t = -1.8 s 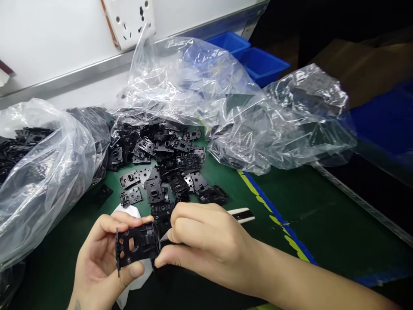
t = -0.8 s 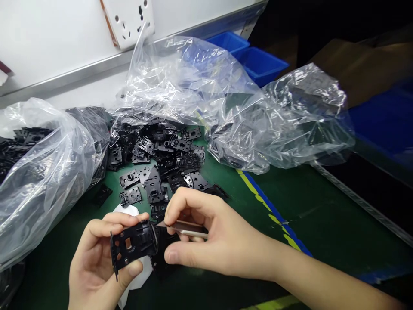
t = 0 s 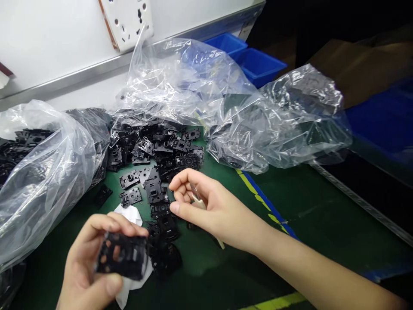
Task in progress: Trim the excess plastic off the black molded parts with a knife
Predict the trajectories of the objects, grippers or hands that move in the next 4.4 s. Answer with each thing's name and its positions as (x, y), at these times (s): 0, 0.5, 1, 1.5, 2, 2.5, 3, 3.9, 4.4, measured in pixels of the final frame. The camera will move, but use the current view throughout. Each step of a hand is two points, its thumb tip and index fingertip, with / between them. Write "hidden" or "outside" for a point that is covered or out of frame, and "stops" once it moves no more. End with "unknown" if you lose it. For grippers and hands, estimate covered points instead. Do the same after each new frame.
trimming knife with a pale handle: (199, 202) (181, 209) (176, 215) (174, 215) (175, 209) (184, 224) (168, 231) (236, 202) (174, 249)
black molded part with a flange: (123, 256) (103, 217) (101, 221) (100, 225) (99, 229) (111, 245) (99, 255) (101, 257) (97, 256)
black molded part with a flange: (130, 179) (130, 179) (130, 179) (123, 211) (113, 217) (136, 224) (140, 243) (145, 238) (141, 236)
left hand: (126, 261)/(120, 229) (101, 215)/(106, 196) (129, 193)/(124, 174) (124, 206)/(128, 198) (117, 211)/(117, 190) (140, 249)/(126, 210) (135, 255)/(130, 222) (137, 248)/(130, 222) (133, 244)/(125, 219)
right hand: (170, 202)/(174, 193) (167, 210)/(163, 207) (167, 218)/(153, 212) (169, 221)/(158, 212) (173, 209)/(164, 203) (172, 224)/(156, 219) (161, 263)/(173, 239) (163, 247)/(179, 245) (163, 271)/(187, 254)

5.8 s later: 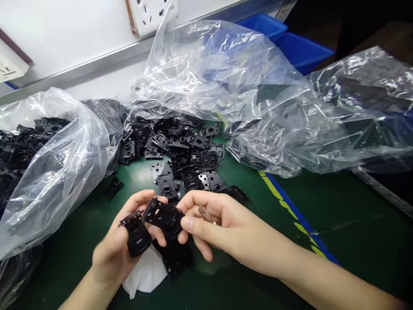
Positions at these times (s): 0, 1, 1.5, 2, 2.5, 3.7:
trimming knife with a pale handle: (208, 217) (185, 235) (182, 241) (187, 237) (247, 198) (236, 173)
black molded part with a flange: (136, 234) hidden outside hidden hidden hidden
black molded part with a flange: (164, 217) outside outside hidden hidden hidden
left hand: (128, 223)/(154, 192) outside outside outside (158, 153)/(158, 131) (157, 207)/(147, 187)
right hand: (175, 217)/(182, 219) (168, 239)/(170, 235) (166, 246)/(168, 244) (170, 236)/(168, 236) (218, 156)/(221, 142) (221, 177)/(232, 166)

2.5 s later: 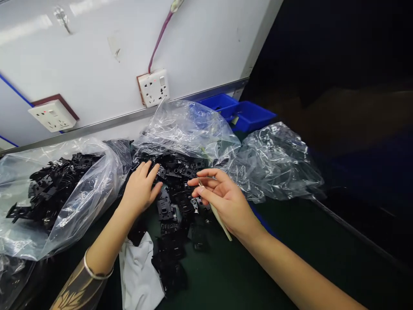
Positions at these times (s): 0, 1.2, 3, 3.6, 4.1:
trimming knife with a pale handle: (215, 213) (205, 195) (203, 226) (188, 210) (192, 223)
black molded part with a flange: hidden (144, 221) hidden (145, 243) (156, 246)
left hand: (160, 181)/(160, 165) (157, 222)/(150, 207) unknown
right hand: (195, 184)/(198, 176) (197, 197)/(202, 191) (181, 206)/(186, 201) (179, 210)/(185, 207) (173, 236)/(183, 219)

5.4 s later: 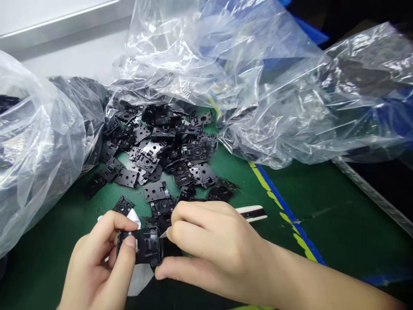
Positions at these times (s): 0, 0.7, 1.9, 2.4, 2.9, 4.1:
trimming knife with a pale handle: (244, 214) (250, 215) (194, 226) (197, 200) (198, 197) (198, 245)
black molded part with a flange: (140, 246) (141, 246) (146, 256) (88, 227) hidden (121, 253)
flat black molded plate: (156, 191) (156, 191) (156, 191) (156, 191) (156, 191) (153, 228)
left hand: (132, 231)/(134, 231) (130, 231)/(133, 232) (134, 236)/(140, 241) (88, 206)/(99, 209) (141, 201)/(146, 192) (143, 224)/(150, 203)
right hand: (156, 269)/(175, 246) (158, 256)/(182, 252) (170, 251)/(180, 227) (179, 199)/(185, 200) (179, 190)/(181, 193) (164, 239)/(183, 252)

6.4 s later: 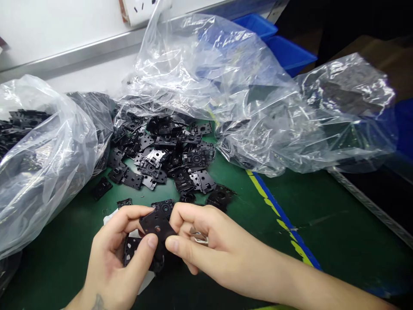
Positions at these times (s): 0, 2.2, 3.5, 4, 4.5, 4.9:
trimming knife with a pale handle: (197, 237) hidden (164, 227) (179, 221) (181, 230) (178, 237)
flat black molded plate with a ring: hidden hidden (112, 236) (132, 225) (146, 235) (143, 242)

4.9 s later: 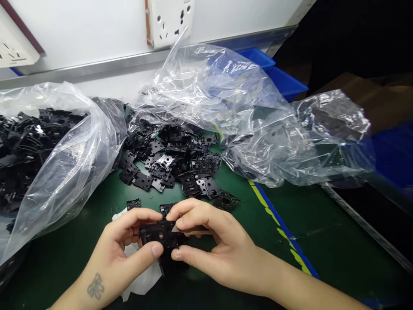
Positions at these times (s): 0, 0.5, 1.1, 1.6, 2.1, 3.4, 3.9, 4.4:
trimming knife with a pale handle: (196, 232) (188, 235) (207, 238) (204, 246) (210, 241) (201, 249) (193, 252) (185, 255)
flat black molded plate with a ring: (161, 235) (158, 238) (166, 229) (170, 244) (173, 240) (168, 247) hidden hidden
left hand: (163, 238)/(161, 219) (130, 206)/(137, 210) (152, 228)/(164, 220) (163, 253)/(161, 217) (175, 248)/(170, 223) (171, 235)/(168, 244) unknown
right hand: (174, 250)/(181, 232) (174, 250)/(177, 240) (177, 241)/(184, 219) (173, 260)/(174, 233) (174, 232)/(179, 239) (166, 242)/(176, 246) unknown

